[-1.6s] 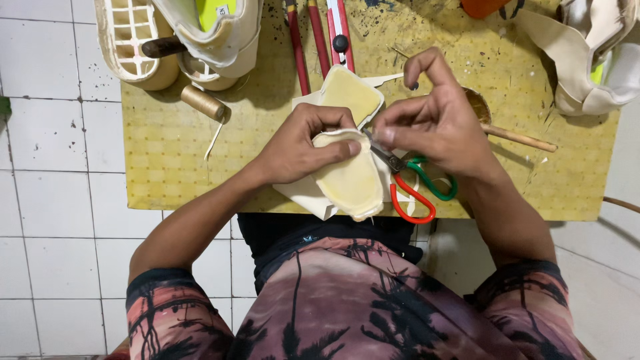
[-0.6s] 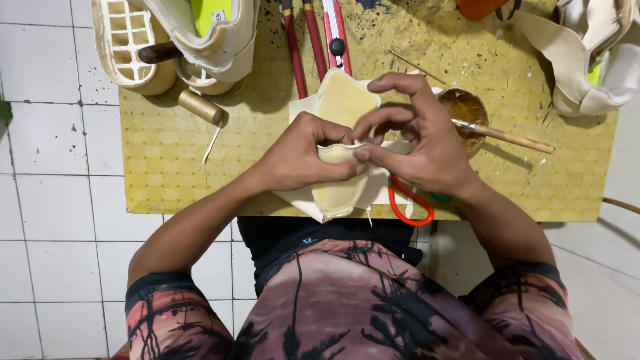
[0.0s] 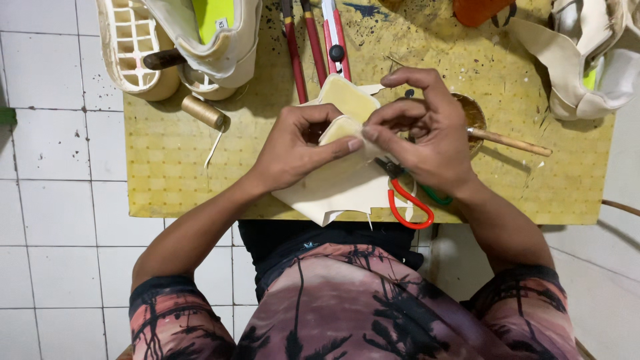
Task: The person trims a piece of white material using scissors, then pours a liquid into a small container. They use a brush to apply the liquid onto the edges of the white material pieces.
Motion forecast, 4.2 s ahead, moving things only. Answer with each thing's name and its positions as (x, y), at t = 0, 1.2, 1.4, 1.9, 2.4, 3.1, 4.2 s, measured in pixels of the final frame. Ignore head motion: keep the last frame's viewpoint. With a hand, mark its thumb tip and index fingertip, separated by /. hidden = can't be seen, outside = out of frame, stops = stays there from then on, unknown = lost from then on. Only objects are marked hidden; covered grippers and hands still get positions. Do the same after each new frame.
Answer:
cream and white shoe tongue piece: (340, 155) (338, 181) (338, 180) (338, 181) (340, 168) (346, 173) (347, 170)
left hand: (362, 142)/(359, 137) (355, 154)/(339, 170) (354, 154)/(345, 170) (352, 155)/(341, 171) (346, 138)/(347, 149) (358, 151)/(327, 162) (357, 147)/(334, 159)
right hand: (364, 130)/(383, 85) (372, 143)/(411, 122) (366, 150)/(389, 113) (360, 144)/(382, 118) (362, 141)/(379, 121) (367, 144)/(388, 96) (363, 140)/(391, 81)

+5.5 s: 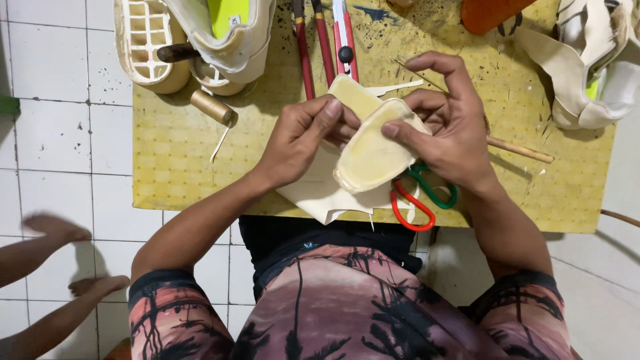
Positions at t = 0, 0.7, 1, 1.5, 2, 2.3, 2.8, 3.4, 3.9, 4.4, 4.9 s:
cream and white shoe tongue piece: (378, 148) (378, 155) (380, 155) (382, 154) (381, 155) (382, 156) (385, 158) (380, 160) (381, 158) (383, 154) (378, 165)
left hand: (339, 108)/(359, 125) (358, 129)/(358, 137) (355, 126)/(359, 139) (358, 130)/(357, 117) (360, 130)/(362, 121) (364, 138)/(358, 105) (365, 136)/(354, 86) (360, 139)/(348, 100) (358, 137)/(350, 120) (335, 121)/(342, 123) (359, 130)/(360, 121)
right hand: (382, 127)/(410, 70) (376, 136)/(398, 76) (373, 137)/(399, 70) (375, 132)/(403, 64) (374, 130)/(404, 59) (373, 131)/(406, 56) (375, 135)/(403, 47) (371, 136)/(401, 49) (371, 134)/(404, 49) (376, 130)/(408, 45) (364, 149)/(393, 58)

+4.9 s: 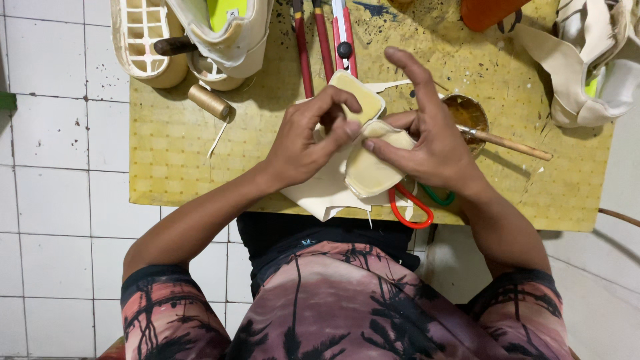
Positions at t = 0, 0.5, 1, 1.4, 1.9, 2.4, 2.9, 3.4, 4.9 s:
cream and white shoe tongue piece: (377, 160) (363, 140) (340, 144) (338, 146) (336, 144) (334, 139) (332, 139) (331, 138) (330, 132)
left hand: (359, 124)/(359, 115) (342, 107)/(347, 109) (361, 128)/(360, 123) (359, 139)/(354, 126) (358, 134)/(353, 119) (352, 123)/(342, 108) (359, 137)/(345, 96) (356, 131)/(342, 89) (353, 121)/(333, 66)
right hand: (363, 144)/(393, 52) (374, 132)/(374, 121) (379, 136)/(370, 130) (376, 136)/(366, 134) (380, 129)/(375, 135) (378, 121)/(369, 139) (373, 134)/(363, 135) (377, 131)/(366, 134) (370, 130)/(371, 136)

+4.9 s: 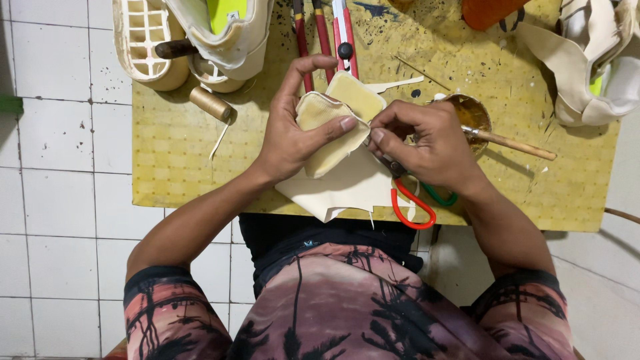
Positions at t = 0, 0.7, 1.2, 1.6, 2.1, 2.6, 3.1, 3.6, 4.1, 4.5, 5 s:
cream and white shoe tongue piece: (330, 133) (327, 132) (329, 132) (340, 134) (340, 138) (339, 138) (341, 141) (341, 140) (329, 134) stops
scissors with red and green handles: (403, 175) (403, 175) (403, 175) (403, 175) (403, 175) (403, 175) (403, 175) (403, 175) (395, 168) (400, 172) (395, 213)
left hand: (353, 121)/(333, 67) (349, 118)/(331, 63) (348, 110)/(320, 60) (362, 139)/(342, 66) (359, 132)/(345, 81) (359, 131)/(346, 81) (360, 133)/(348, 80) (361, 133)/(347, 83) (349, 126)/(330, 65) (350, 128)/(330, 63) (351, 130)/(323, 61)
right hand: (370, 131)/(371, 137) (371, 140)/(365, 125) (356, 146)/(353, 151) (366, 134)/(369, 140) (371, 130)/(371, 135) (368, 138)/(369, 130) (367, 138)/(371, 137) (370, 136)/(369, 131) (406, 194)/(404, 175) (411, 200)/(416, 157) (394, 226)/(375, 205)

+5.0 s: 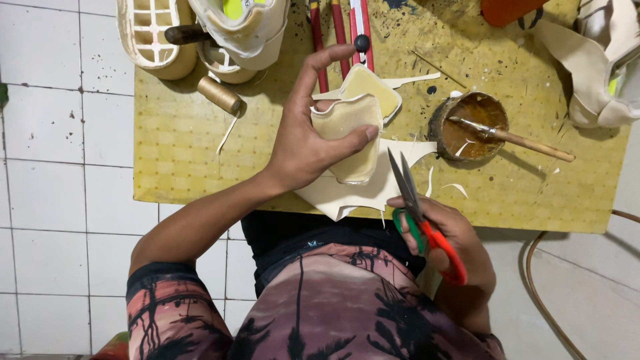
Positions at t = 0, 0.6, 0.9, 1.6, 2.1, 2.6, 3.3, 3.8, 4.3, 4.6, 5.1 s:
cream and white shoe tongue piece: (351, 136) (351, 137) (350, 137) (357, 144) (362, 148) (360, 152) (357, 136) (368, 152) (363, 142) (371, 152) (377, 140)
scissors with red and green handles: (417, 215) (408, 203) (408, 202) (420, 197) (435, 178) (407, 165) (500, 142) (446, 164) (496, 147) (563, 153) (537, 174)
left hand: (376, 127)/(350, 53) (376, 128)/(351, 53) (378, 129)/(353, 55) (378, 136)/(363, 59) (383, 140)/(367, 66) (372, 138)/(369, 63) (382, 141)/(359, 83) (386, 151)/(377, 92) (384, 147)/(372, 83) (390, 158)/(377, 93) (384, 160)/(386, 167)
right hand: (411, 227)/(390, 205) (424, 241)/(384, 190) (422, 238)/(383, 187) (422, 225)/(394, 191) (396, 156)/(423, 172) (406, 161)/(401, 144) (443, 141)/(488, 134) (383, 156)/(456, 138) (436, 133)/(515, 105) (492, 142)/(542, 133) (456, 166)/(495, 164)

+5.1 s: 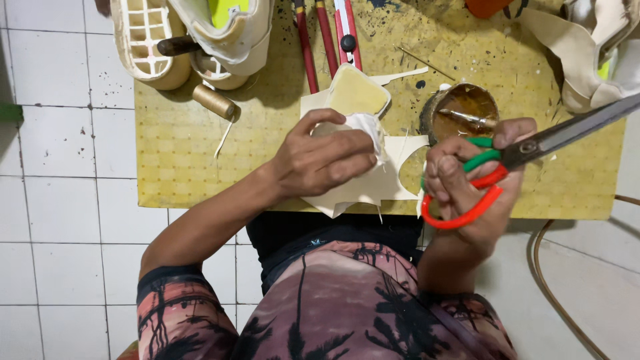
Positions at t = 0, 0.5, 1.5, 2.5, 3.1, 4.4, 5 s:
cream and white shoe tongue piece: (364, 136) (375, 157) (360, 204) (339, 222) (328, 239) (330, 244) (355, 236)
scissors with red and green handles: (510, 158) (450, 160) (433, 186) (452, 178) (428, 205) (433, 228) (445, 179)
left hand: (373, 155)/(373, 161) (382, 215)/(382, 212) (375, 194)/(357, 150) (352, 222)/(365, 224) (356, 222)/(362, 194) (360, 234)/(368, 186) (340, 189)/(348, 156)
right hand: (441, 157)/(479, 152) (399, 153)/(464, 128) (387, 192)/(434, 132) (398, 199)/(420, 119) (393, 231)/(400, 187) (410, 259)/(418, 216) (393, 200)/(413, 178)

